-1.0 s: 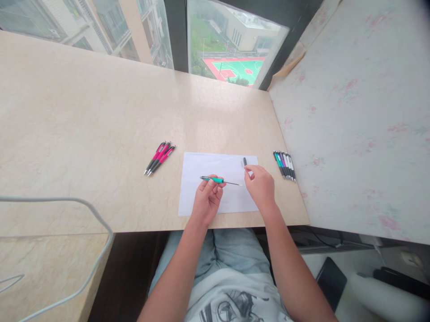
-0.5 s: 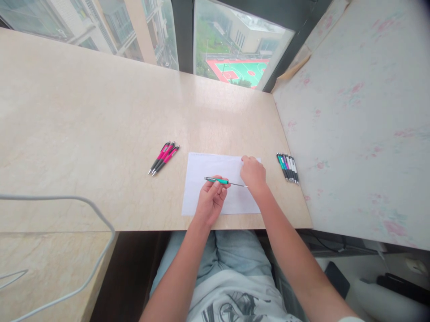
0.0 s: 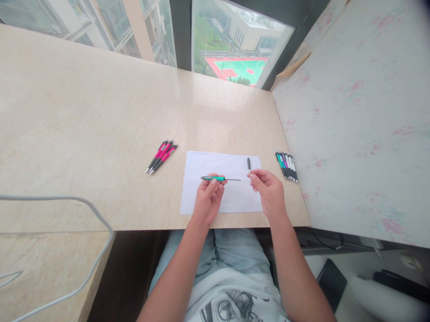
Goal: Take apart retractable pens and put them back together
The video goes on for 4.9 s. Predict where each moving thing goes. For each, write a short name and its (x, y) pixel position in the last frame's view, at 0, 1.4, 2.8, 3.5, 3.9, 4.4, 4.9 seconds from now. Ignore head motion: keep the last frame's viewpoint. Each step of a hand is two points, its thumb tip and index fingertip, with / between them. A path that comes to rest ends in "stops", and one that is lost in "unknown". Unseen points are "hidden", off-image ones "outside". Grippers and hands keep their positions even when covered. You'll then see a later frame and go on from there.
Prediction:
black pen grip section: (249, 164) (249, 164) (249, 164) (251, 165) (261, 184) (261, 186) (254, 186)
small pen spring: (248, 175) (240, 184) (242, 182) (240, 183) (242, 183) (243, 183) hidden
right hand: (250, 174)/(249, 173) (242, 187)/(240, 185) (244, 184)/(243, 181) (253, 172)/(252, 171) (270, 188)/(269, 185) (272, 191)/(270, 187) (265, 191)/(262, 189)

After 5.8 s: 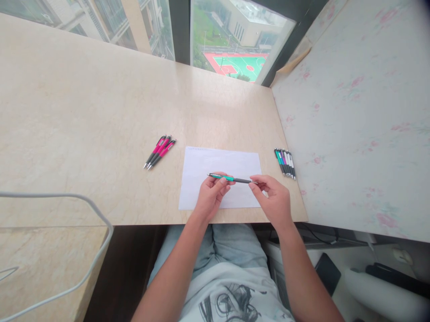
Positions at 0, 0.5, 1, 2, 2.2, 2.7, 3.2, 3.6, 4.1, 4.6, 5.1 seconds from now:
green retractable pen: (226, 178) (228, 179) (231, 180) (229, 180) (231, 181) (232, 181) (232, 181) (232, 181) (233, 186) (258, 175) (259, 175)
black pen grip section: (243, 181) (242, 182) (245, 183) (244, 184) (245, 184) (245, 184) (245, 184) (244, 185) (234, 202) (250, 185) (249, 183)
left hand: (227, 179)/(226, 176) (228, 180)/(226, 177) (230, 182)/(229, 178) (230, 181)/(228, 178) (231, 182)/(229, 179) (230, 182)/(230, 179) (231, 182)/(229, 179) (230, 181)/(228, 179) (234, 185)/(234, 186) (218, 181)/(221, 182) (199, 180)/(201, 180)
right hand: (252, 185)/(250, 181) (252, 183)/(252, 192) (254, 180)/(253, 179) (254, 187)/(253, 192) (256, 185)/(254, 199) (254, 186)/(253, 197) (253, 186)/(252, 191) (253, 185)/(253, 199) (239, 195)/(235, 185) (262, 171)/(259, 172) (276, 162)/(265, 170)

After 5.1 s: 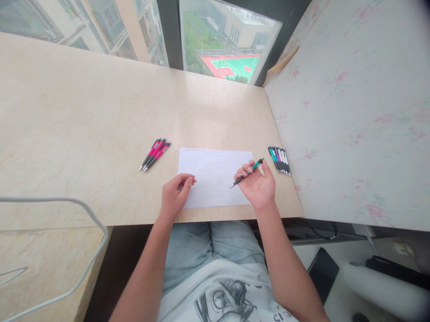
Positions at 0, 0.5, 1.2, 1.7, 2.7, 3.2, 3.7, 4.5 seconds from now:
green retractable pen: (249, 172) (249, 173) (248, 173) (248, 172) (246, 172) (248, 172) (249, 177) (237, 177)
black pen grip section: (239, 181) (237, 180) (236, 177) (234, 176) (233, 175) (235, 175) (245, 179) (221, 177)
right hand: (265, 159)/(254, 167) (269, 161)/(261, 169) (270, 164)/(263, 169) (273, 162)/(261, 169) (269, 165)/(264, 171) (271, 163)/(265, 170) (252, 163)/(242, 163) (222, 175)/(216, 178)

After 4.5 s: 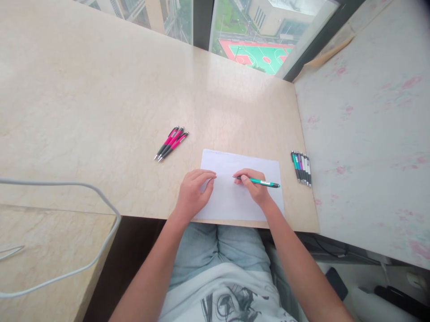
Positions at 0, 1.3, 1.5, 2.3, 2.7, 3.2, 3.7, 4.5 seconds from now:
green retractable pen: (259, 182) (244, 158) (247, 157) (267, 170) (278, 170) (265, 170) (263, 169) (288, 167)
black pen grip section: (241, 179) hidden hidden (252, 162) (264, 174) (259, 181) (262, 181) hidden
right hand: (243, 176)/(235, 179) (231, 146)/(236, 160) (233, 146)/(238, 160) (256, 163)/(251, 160) (277, 163)/(263, 174) (264, 164)/(267, 152) (263, 165)/(264, 153) (288, 177)/(290, 168)

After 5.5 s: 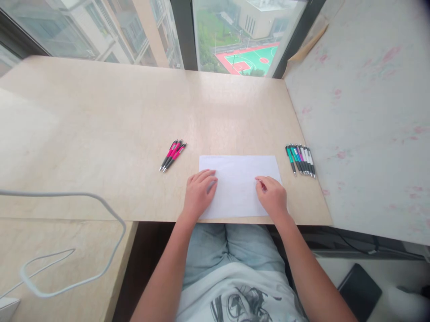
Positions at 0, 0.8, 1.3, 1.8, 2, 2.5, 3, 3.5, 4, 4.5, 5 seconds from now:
pink retractable pen: (176, 157) (183, 154) (199, 168) (225, 183) (228, 182) (225, 182) (224, 185) (227, 184) (226, 183) (226, 181) (227, 174)
black pen grip section: (169, 165) (191, 174) (206, 181) (241, 185) (243, 186) (241, 185) (241, 186) (243, 185) (243, 183) (244, 182) (244, 176)
left hand: (215, 184)/(218, 182) (182, 164)/(182, 157) (204, 172)/(201, 166) (235, 186)/(229, 182) (232, 186)/(229, 181) (225, 183)/(224, 181) (225, 186)/(223, 181) (228, 186)/(227, 183) (227, 184)/(226, 181) (227, 182)/(226, 179) (229, 176)/(227, 173)
right hand: (261, 182)/(255, 180) (257, 179)/(251, 177) (260, 177)/(253, 175) (251, 183)/(245, 194) (251, 183)/(250, 198) (248, 187)/(246, 191) (250, 185)/(248, 188) (250, 186)/(248, 182) (251, 184)/(248, 180) (253, 179)/(248, 178) (247, 179)/(246, 172)

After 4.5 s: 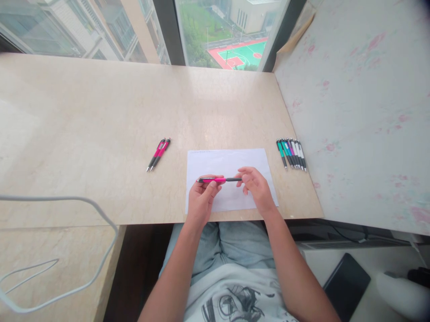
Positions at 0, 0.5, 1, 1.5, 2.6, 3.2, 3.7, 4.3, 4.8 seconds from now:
pink retractable pen: (215, 180) (216, 173) (214, 173) (214, 173) (211, 172) (211, 173) (211, 172) stops
black pen grip section: (233, 180) (233, 174) (231, 174) (232, 173) (232, 173) (233, 172) (234, 173) (240, 170) (246, 170)
left hand: (216, 181)/(215, 178) (218, 174)/(216, 172) (215, 174)/(215, 171) (216, 174)/(215, 170) (213, 172)/(213, 172) (214, 173)/(214, 172) (214, 173)/(214, 172) (212, 172)/(212, 171) (209, 171)/(209, 170)
right hand: (242, 176)/(238, 176) (236, 177)/(235, 170) (237, 174)/(236, 175) (237, 171)/(236, 177) (243, 169)/(241, 180) (242, 174)/(241, 172) (242, 173)/(240, 177) (249, 173)/(248, 170) (256, 171)/(255, 168)

